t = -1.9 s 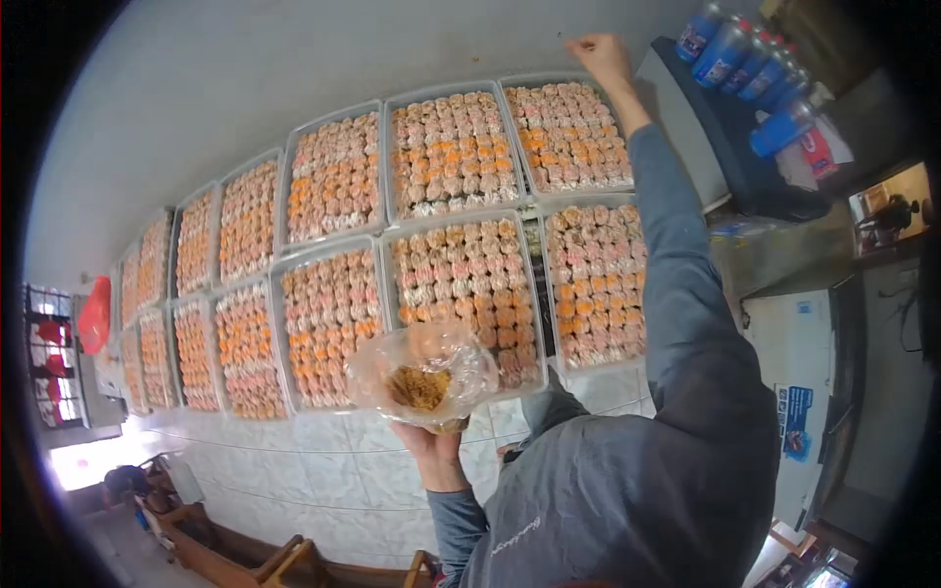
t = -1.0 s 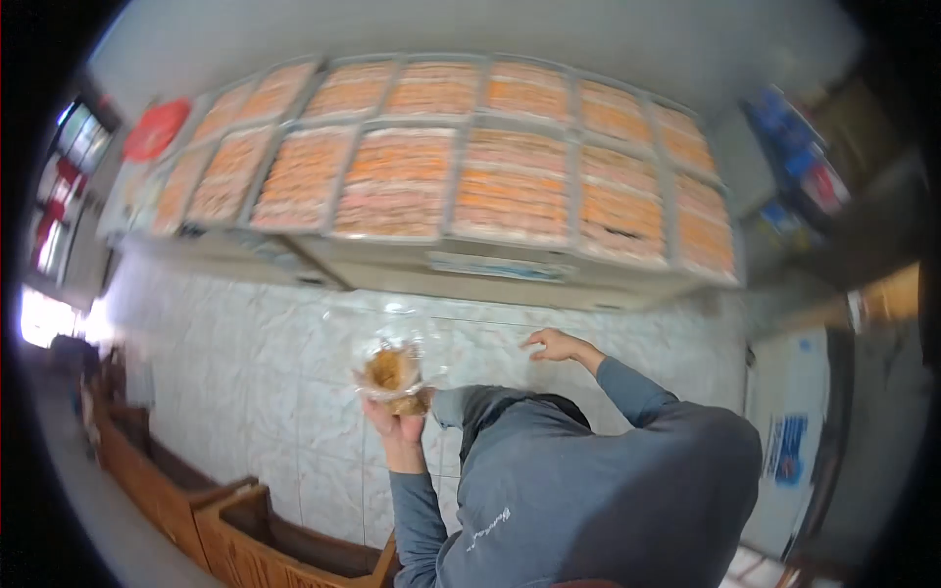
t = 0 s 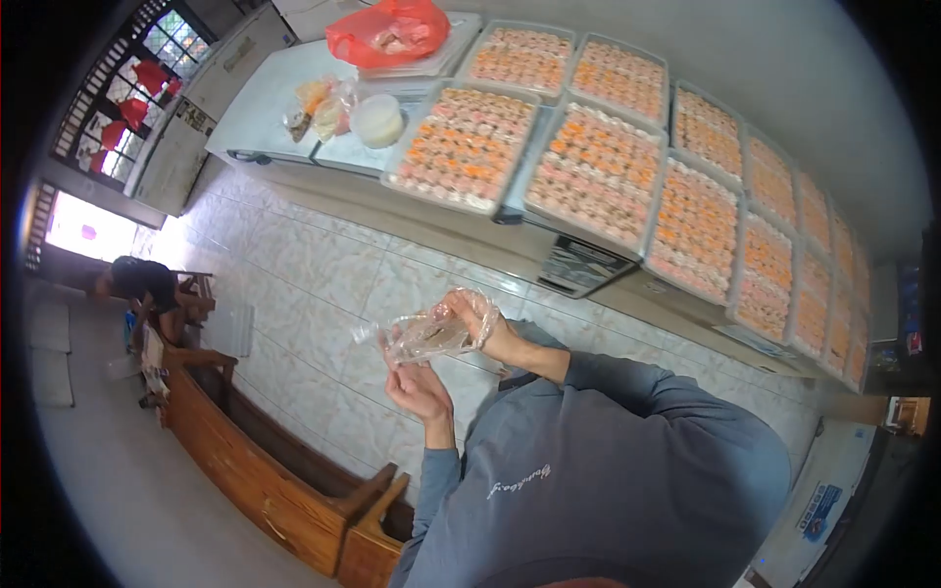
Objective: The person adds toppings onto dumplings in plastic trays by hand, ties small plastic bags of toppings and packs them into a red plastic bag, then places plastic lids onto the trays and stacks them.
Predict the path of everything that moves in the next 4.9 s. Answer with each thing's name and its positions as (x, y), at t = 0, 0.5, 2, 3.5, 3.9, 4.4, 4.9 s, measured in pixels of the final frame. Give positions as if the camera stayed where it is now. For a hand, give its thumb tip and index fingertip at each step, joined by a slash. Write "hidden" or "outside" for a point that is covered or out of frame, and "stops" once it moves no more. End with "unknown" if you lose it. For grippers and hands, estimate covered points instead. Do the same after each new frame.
clear bag of brown topping: (438, 329) (302, 201) (261, 109) (278, 118) (278, 118) (279, 118) (279, 107)
left hand: (379, 373)/(384, 332) (248, 206)/(245, 202) (255, 110)/(254, 113) (278, 133)/(295, 90) (304, 110)/(319, 75) (296, 100)/(306, 90) (277, 102)/(286, 96)
right hand: (451, 294)/(444, 314) (294, 171)/(291, 178) (253, 105)/(256, 97) (311, 111)/(335, 83) (327, 104)/(334, 93) (287, 109)/(306, 86) (296, 103)/(299, 95)

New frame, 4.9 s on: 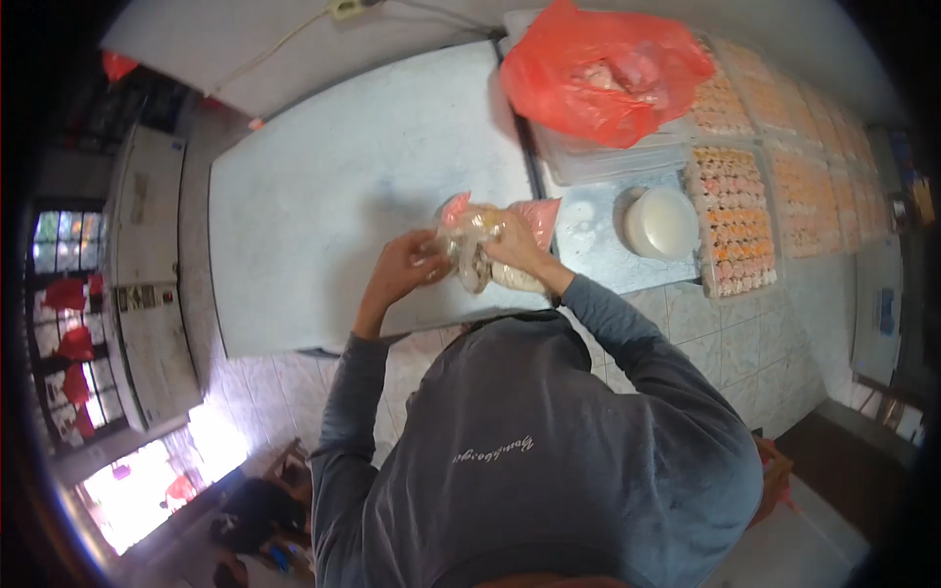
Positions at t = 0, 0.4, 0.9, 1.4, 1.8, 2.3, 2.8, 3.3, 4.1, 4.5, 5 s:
clear bag of brown topping: (438, 256) (579, 307) (733, 119) (627, 77) hidden hidden hidden hidden hidden hidden hidden
bunch of small topping bags: (493, 243) (625, 246) (665, 73) (579, 51) hidden hidden hidden hidden hidden hidden hidden
red plastic bag: (603, 76) (603, 76) (565, 60) (579, 58) (569, 55) (566, 21) (427, 80) (356, 255) (360, 266) (359, 261) (354, 268)
round white plastic tub: (660, 223) (660, 223) (660, 223) (660, 223) (660, 223) (660, 223) (660, 223) (660, 223) (660, 223) (652, 225) (612, 235)
left hand: (441, 253)/(433, 228) (639, 141)/(654, 92) (578, 132)/(571, 109) (527, 120)/(531, 113) (543, 58)/(527, 48) outside outside (275, 219)/(303, 227) (299, 259)/(304, 282) (292, 257)/(288, 254) (289, 341)/(281, 328)
right hand: (482, 235)/(466, 217) (649, 243)/(644, 218) (647, 92)/(628, 71) (571, 39)/(550, 26) (580, 46)/(558, 24) outside (346, 104)/(406, 30) (272, 195)/(264, 146) (320, 277)/(297, 254) (638, 206)/(670, 187) (607, 248)/(624, 228)

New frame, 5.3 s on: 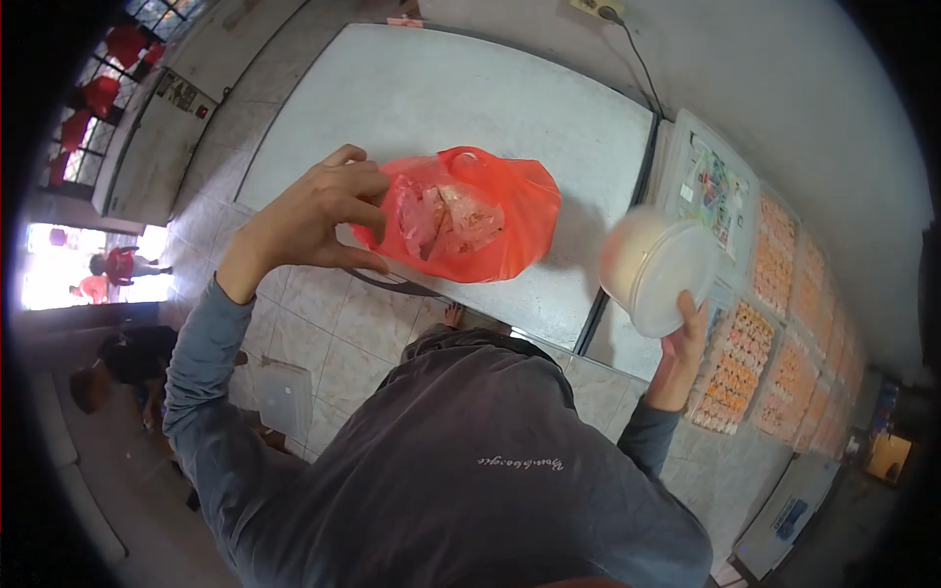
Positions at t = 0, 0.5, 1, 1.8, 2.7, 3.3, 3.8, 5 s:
red plastic bag: (459, 215) (449, 225) (461, 217) (512, 216) (518, 229) (511, 219) stops
round white plastic tub: (660, 272) (429, 270) hidden hidden hidden hidden hidden hidden
clear lid with colorful label: (712, 198) (712, 198) (712, 198) (712, 198) (712, 198) (715, 205) (745, 362) (757, 376)
left hand: (381, 268)/(364, 239) (389, 315)/(351, 303) (362, 203)/(352, 167) (497, 181)/(487, 184) (493, 163)/(493, 156) (654, 184)/(635, 170) (695, 245)/(691, 237) (738, 302)/(735, 282)
right hand: (680, 287)/(685, 260) (424, 279)/(420, 226) (510, 171)/(499, 135) (559, 148)/(571, 125) (599, 270)/(603, 263) (750, 280)/(748, 279) (770, 414)/(775, 404) (784, 383)/(793, 375)

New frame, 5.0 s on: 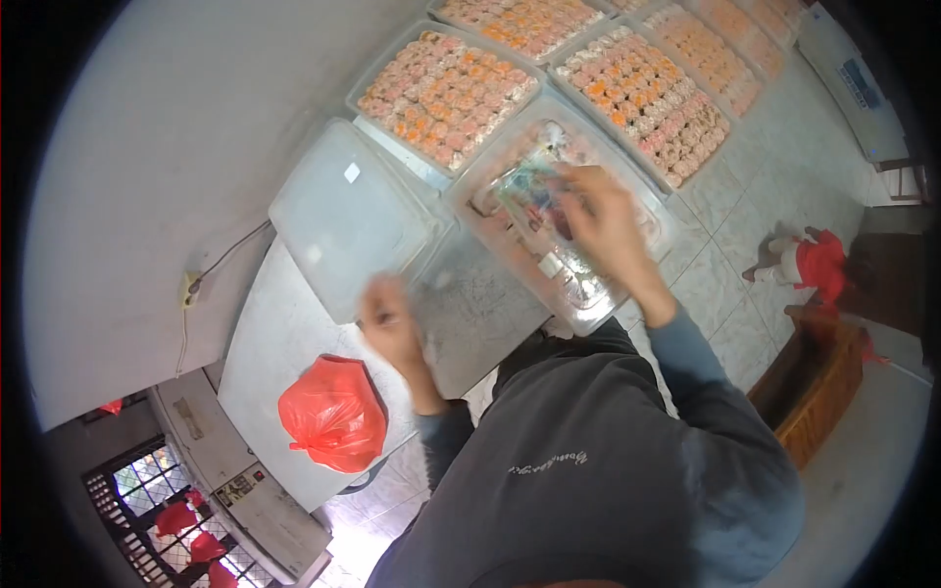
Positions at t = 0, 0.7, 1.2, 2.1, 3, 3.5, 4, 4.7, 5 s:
clear lid with colorful label: (559, 213) (588, 193) (588, 193) (588, 193) hidden hidden hidden hidden hidden
plain clear lid: hidden (327, 223) (628, 93) (673, 96) (579, 192) stops
clear lid with white sticker: hidden hidden (364, 202) (364, 202) (364, 202) (357, 205) (387, 107) (623, 48) (610, 58)
clear lid with white sticker: (350, 218) (290, 213) (293, 300) stops
plastic tray of dumplings: (644, 103) (644, 103) (644, 103) (687, 101) (577, 204) stops
plastic tray of dumplings: (518, 18) (518, 18) (518, 18) (518, 18) (518, 18) (524, 14) (616, 60) (628, 53) (614, 62)
left hand: (393, 285)/(376, 275) (306, 285)/(304, 288) (590, 120)/(573, 121) (627, 104)/(611, 106) (485, 260)/(473, 254) (429, 262)/(411, 253) (475, 167)/(482, 185) (616, 64)/(579, 56) (577, 80)/(561, 83)
right hand: (565, 196)/(560, 168) (334, 148)/(345, 155) (729, 94)/(719, 90) (734, 91)/(739, 96) (611, 70)/(602, 78) (581, 25)/(578, 33) (681, 97)/(677, 102) (656, 19)/(641, 9) (646, 23)/(639, 19)

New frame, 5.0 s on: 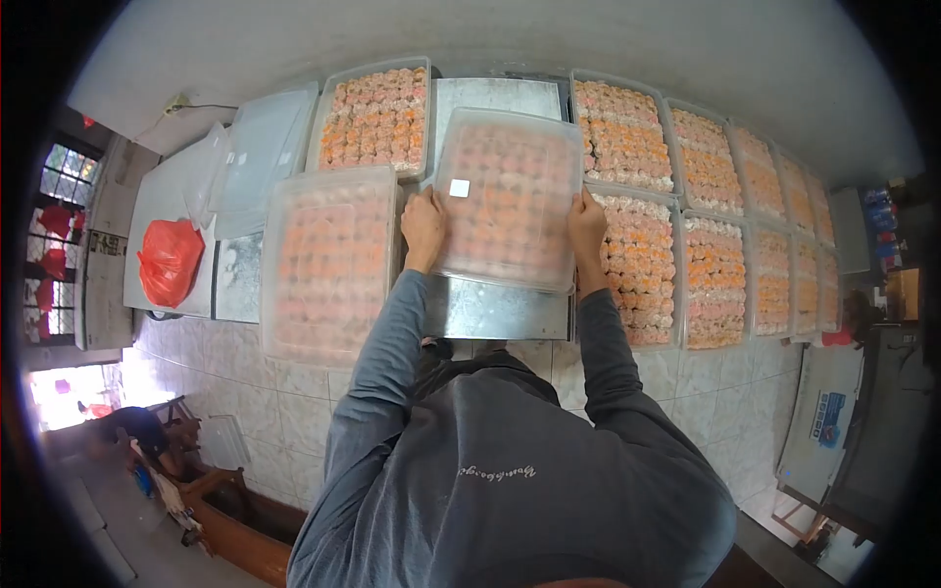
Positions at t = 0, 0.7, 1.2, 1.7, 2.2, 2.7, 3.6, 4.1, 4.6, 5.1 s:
clear lid with white sticker: (507, 198) (365, 261) (308, 256) (312, 258) (312, 258) (312, 258) (312, 258) (312, 258) hidden hidden
clear lid with white sticker: (268, 151) (268, 151) (268, 151) (268, 151) (265, 150) (243, 70) (507, 179) (529, 181) (316, 279) (296, 297)
plastic tray of dumplings: (507, 204) (360, 267) (307, 260) (318, 263) stops
plastic tray of dumplings: (373, 121) (373, 121) (373, 121) (371, 115) (462, 127) (508, 182) (509, 183) (526, 190) (303, 297) (282, 306)
left hand: (436, 193)/(429, 186) (280, 289)/(279, 272) (250, 283)/(251, 266) (251, 221)/(245, 211) (252, 219)/(256, 205) (225, 147)/(226, 124) (442, 180)/(431, 182) (428, 168)/(426, 153) (220, 303)/(228, 283) (227, 327)/(230, 302)
right hand: (576, 195)/(582, 188) (461, 244)/(472, 227) (371, 244)/(388, 230) (420, 119)/(425, 126) (518, 142)/(518, 136) (573, 195)/(592, 176) (581, 194)/(588, 186) (622, 226)/(617, 220) (372, 320)/(379, 297) (344, 335)/(367, 306)

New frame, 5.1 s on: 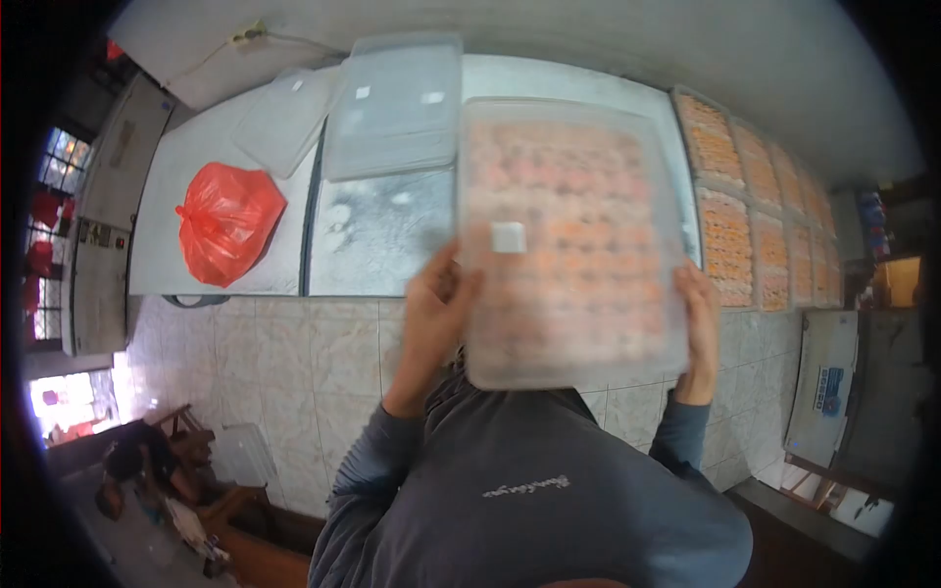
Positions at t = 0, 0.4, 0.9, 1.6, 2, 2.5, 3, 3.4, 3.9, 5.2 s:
clear lid with white sticker: (570, 243) (551, 209) (545, 206) (573, 202) (570, 199) (566, 210) (636, 161) stops
clear lid with white sticker: (394, 106) (394, 106) (394, 106) (394, 106) (394, 106) (394, 106) (394, 106) (409, 109) outside (707, 250)
plastic tray of dumplings: hidden (415, 176) (415, 176) (415, 176) (415, 176) (475, 203) (569, 193) stops
plastic tray of dumplings: (557, 213) (557, 213) (557, 213) (557, 213) (557, 213) (493, 212) (581, 185) stops
plastic tray of dumplings: (570, 248) (522, 204) (517, 202) (553, 204) (554, 203) (558, 215) (628, 168) stops
plastic tray of dumplings: hidden (380, 170) (380, 170) (380, 170) (380, 170) (466, 201) (558, 201) stops
left hand: (477, 276)/(464, 244) (461, 232)/(445, 185) (472, 248)/(444, 190) (488, 239)/(450, 182) (491, 235)/(457, 177) (444, 229)/(443, 217) (476, 131)/(466, 106) (313, 169)/(305, 140) (324, 120)/(322, 103) (716, 195)/(704, 179)
right hand: (679, 272)/(672, 250) (675, 265)/(671, 254) (672, 230)/(668, 226) (678, 225)/(680, 234) (675, 216)/(673, 229) (659, 233)/(662, 248) (697, 144)/(709, 134) (445, 118)/(467, 117) (489, 23)/(508, 22) (750, 310)/(745, 316)

